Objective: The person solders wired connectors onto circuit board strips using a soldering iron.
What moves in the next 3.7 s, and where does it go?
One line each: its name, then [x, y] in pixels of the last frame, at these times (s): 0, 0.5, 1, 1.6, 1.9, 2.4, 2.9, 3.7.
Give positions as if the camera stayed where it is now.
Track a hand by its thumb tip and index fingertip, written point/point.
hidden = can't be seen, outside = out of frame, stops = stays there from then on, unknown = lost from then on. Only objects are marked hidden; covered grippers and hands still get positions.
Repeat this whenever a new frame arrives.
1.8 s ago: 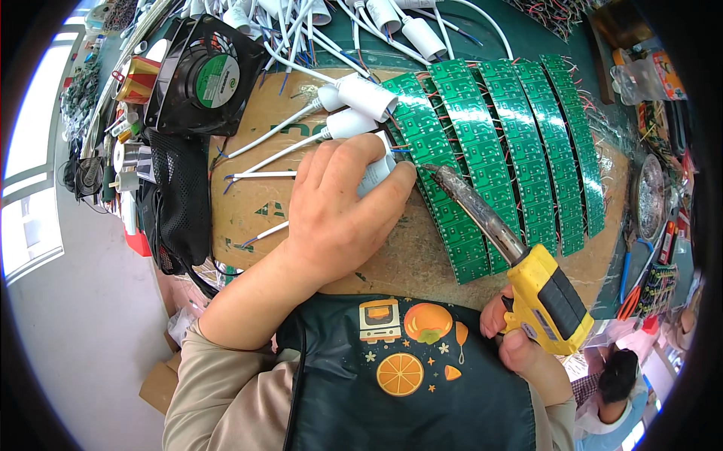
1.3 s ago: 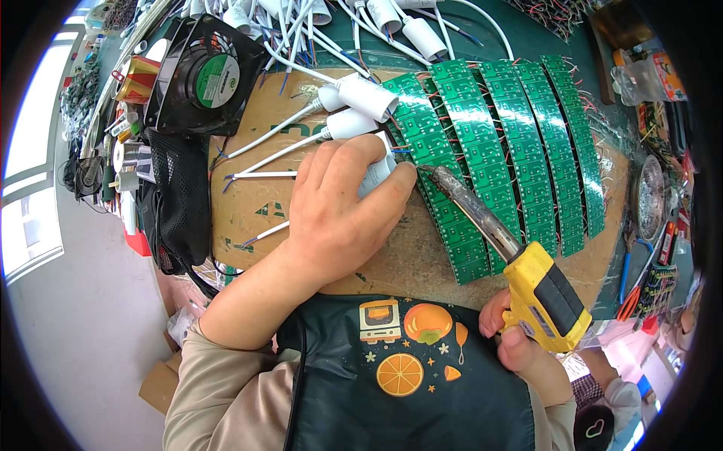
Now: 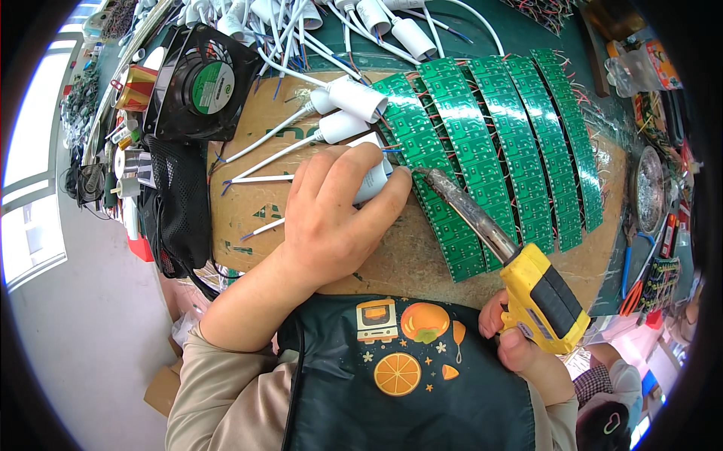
yellow soldering gun: [533, 285] [542, 285] [554, 287] [570, 274] [572, 271] [574, 274] [578, 276] [541, 306]
white lamp socket with cable: [369, 184] [370, 183] [370, 181] [394, 149] [409, 129] stops
white lamp socket with cable: [413, 38] [413, 38] [413, 38] [413, 38] [415, 44] hidden [378, 203] [382, 193]
left hand: [380, 201]/[399, 173] [378, 192]/[401, 173] [382, 198]/[400, 172] [410, 163]/[429, 142] [391, 44]/[429, 35] unknown
right hand: [490, 345]/[495, 296] [504, 348]/[502, 277] [515, 350]/[513, 271] [541, 327]/[535, 256] [540, 324]/[533, 258] [542, 325]/[538, 256] [542, 331]/[539, 256] [501, 349]/[502, 326]

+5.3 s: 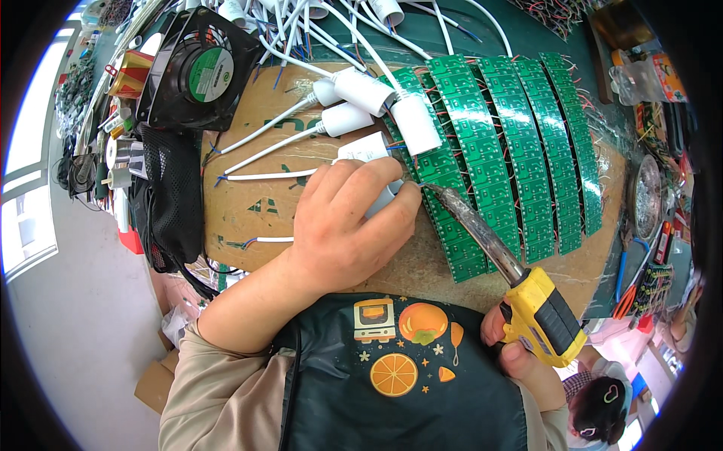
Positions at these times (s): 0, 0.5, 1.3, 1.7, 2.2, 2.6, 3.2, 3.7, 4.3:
yellow soldering gun: [535, 302] [539, 304] [542, 306] [540, 307] [537, 305] [563, 304] [577, 288] stops
white lamp socket with cable: hidden [384, 198] [385, 200] [385, 201] [384, 205] [385, 203] [381, 194] [396, 185] [396, 185]
right hand: [496, 346]/[497, 325] [502, 347]/[497, 325] [505, 352]/[500, 318] [501, 351]/[499, 328] [502, 349]/[497, 330] [522, 360]/[525, 282] [542, 340]/[539, 271] [540, 336]/[540, 267] [541, 331]/[542, 264]

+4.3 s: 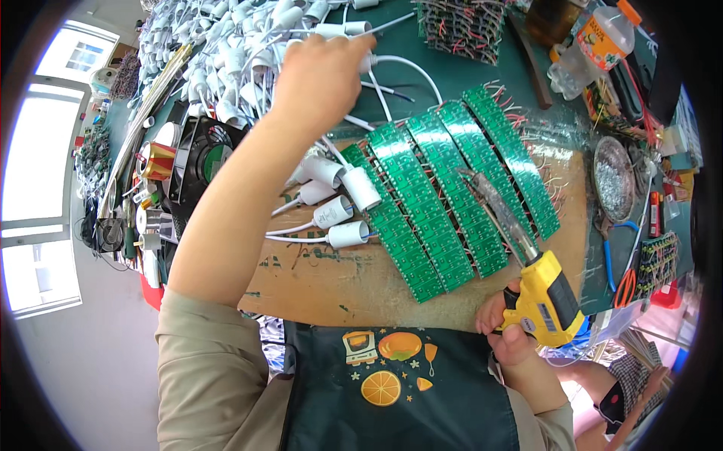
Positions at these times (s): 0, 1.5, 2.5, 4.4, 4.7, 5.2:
yellow soldering gun: [543, 286] [547, 287] [521, 326] [519, 317] stops
white lamp socket with cable: [360, 62] [353, 245] [363, 257] [374, 256] [365, 251] [367, 248]
left hand: [346, 71]/[363, 44] [365, 256]/[370, 245] [376, 250]/[371, 247] [372, 258]/[371, 243] [376, 263]/[381, 252] [383, 268]/[377, 260]
right hand: [510, 332]/[507, 275] [510, 334]/[511, 273] [487, 366]/[489, 333] [495, 368]/[487, 314] [494, 370]/[484, 317] [490, 366]/[483, 334]

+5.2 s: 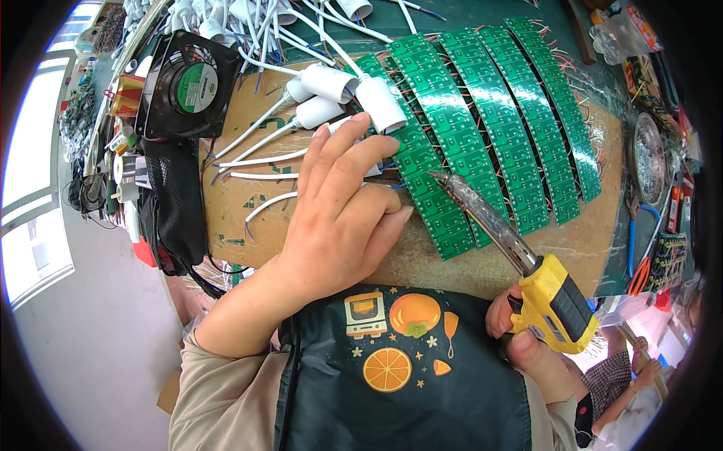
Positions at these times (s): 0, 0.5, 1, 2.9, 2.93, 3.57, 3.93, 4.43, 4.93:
yellow soldering gun: [549, 291] [549, 293] [539, 300] [547, 289] [547, 289] [640, 262] [662, 258] [608, 260] [602, 256]
white lamp socket with cable: [375, 189] [378, 193] [379, 177] hidden hidden [362, 173] [356, 178] [371, 191] [364, 193]
left hand: [394, 216]/[388, 205] [385, 209]/[389, 201] [388, 199]/[393, 188] unknown
right hand: [513, 345]/[505, 304] [511, 340]/[503, 318] [502, 338]/[501, 329] [520, 346]/[510, 278] [521, 346]/[511, 277] [608, 305]/[607, 245] [640, 271]/[643, 245] [577, 306]/[573, 232] [571, 299]/[570, 231]

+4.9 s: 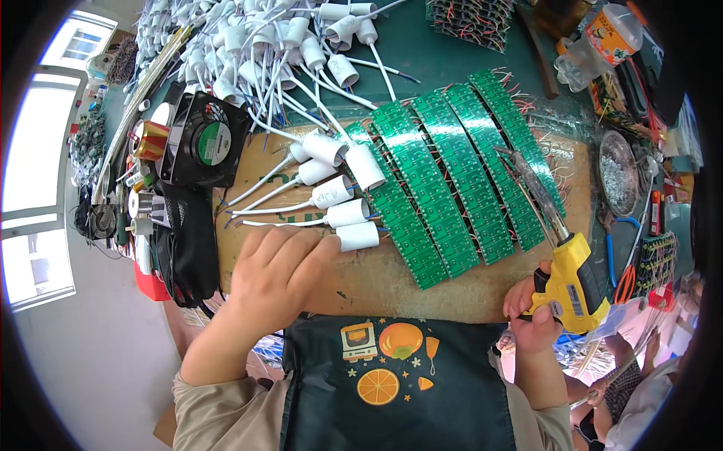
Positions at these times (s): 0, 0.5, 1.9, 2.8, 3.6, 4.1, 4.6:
yellow soldering gun: [571, 271] [567, 267] [578, 269] [581, 270] [578, 284] [535, 321] [517, 327]
white lamp socket with cable: [357, 236] [358, 240] [391, 199] stops
white lamp socket with cable: hidden hidden hidden [348, 247] [368, 258] [371, 257] [374, 257]
right hand: [543, 312]/[541, 254] [540, 309]/[537, 253] [548, 309]/[544, 251] [550, 309]/[550, 250] [543, 329]/[541, 262] [500, 367]/[500, 320] [488, 365]/[489, 349]

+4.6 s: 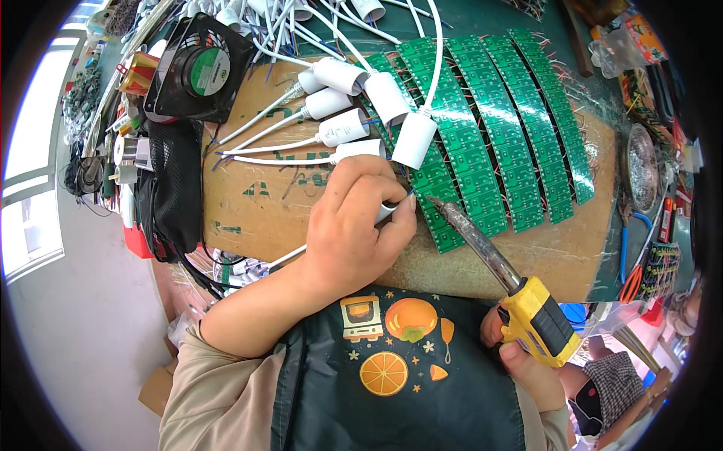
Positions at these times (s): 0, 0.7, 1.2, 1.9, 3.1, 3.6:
yellow soldering gun: [532, 310] [532, 306] [533, 304] [541, 308] [536, 311] [555, 309]
right hand: [498, 349]/[499, 332] [498, 345]/[498, 331] [496, 347]/[495, 330] [506, 359]/[503, 296] [517, 351]/[509, 316] [514, 354]/[516, 294]

